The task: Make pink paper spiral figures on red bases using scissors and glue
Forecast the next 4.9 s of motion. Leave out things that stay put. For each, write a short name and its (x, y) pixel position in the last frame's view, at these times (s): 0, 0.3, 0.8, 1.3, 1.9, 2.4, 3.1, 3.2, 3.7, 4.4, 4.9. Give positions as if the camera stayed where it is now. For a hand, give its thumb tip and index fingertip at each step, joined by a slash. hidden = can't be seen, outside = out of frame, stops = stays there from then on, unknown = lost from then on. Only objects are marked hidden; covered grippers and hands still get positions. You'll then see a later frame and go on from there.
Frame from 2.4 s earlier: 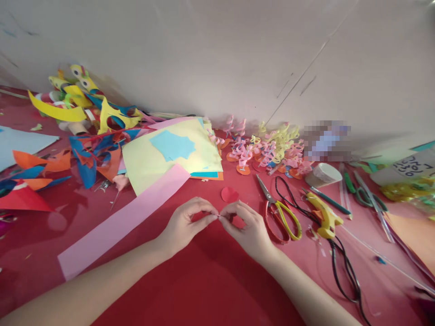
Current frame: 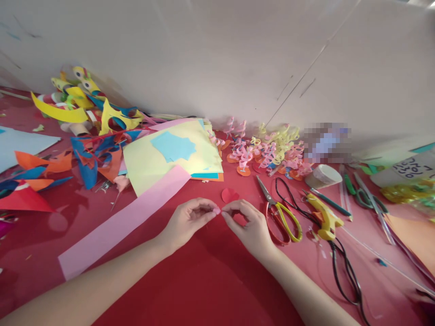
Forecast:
left hand: (217, 212)/(218, 211) (217, 214)/(219, 213) (218, 216)/(218, 213) (216, 213)/(218, 213) (217, 215)/(220, 214) (219, 221)/(222, 221) (220, 221)/(221, 218) (222, 224)/(223, 219) (217, 214)/(220, 206) (221, 221)/(222, 219) (222, 222)/(222, 213)
right hand: (227, 213)/(224, 215) (223, 214)/(223, 216) (221, 213)/(222, 220) (225, 215)/(222, 217) (225, 216)/(222, 219) (227, 221)/(223, 227) (228, 219)/(224, 223) (228, 220)/(225, 224) (228, 215)/(224, 219) (230, 219)/(224, 224) (229, 218)/(225, 224)

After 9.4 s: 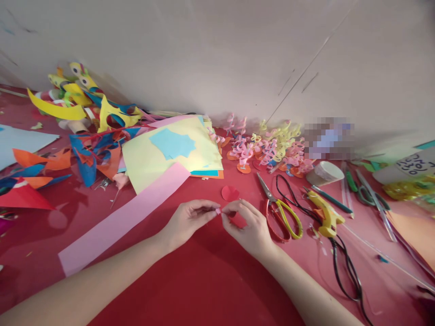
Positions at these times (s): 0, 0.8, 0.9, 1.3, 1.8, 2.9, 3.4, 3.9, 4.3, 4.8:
left hand: (218, 213)/(221, 210) (218, 216)/(221, 212) (218, 216)/(221, 212) (217, 213)/(221, 213) (217, 211)/(215, 210) (212, 215)/(214, 216) (214, 213)/(215, 214) (212, 213)/(214, 217) (213, 212)/(215, 215) (214, 212)/(216, 213)

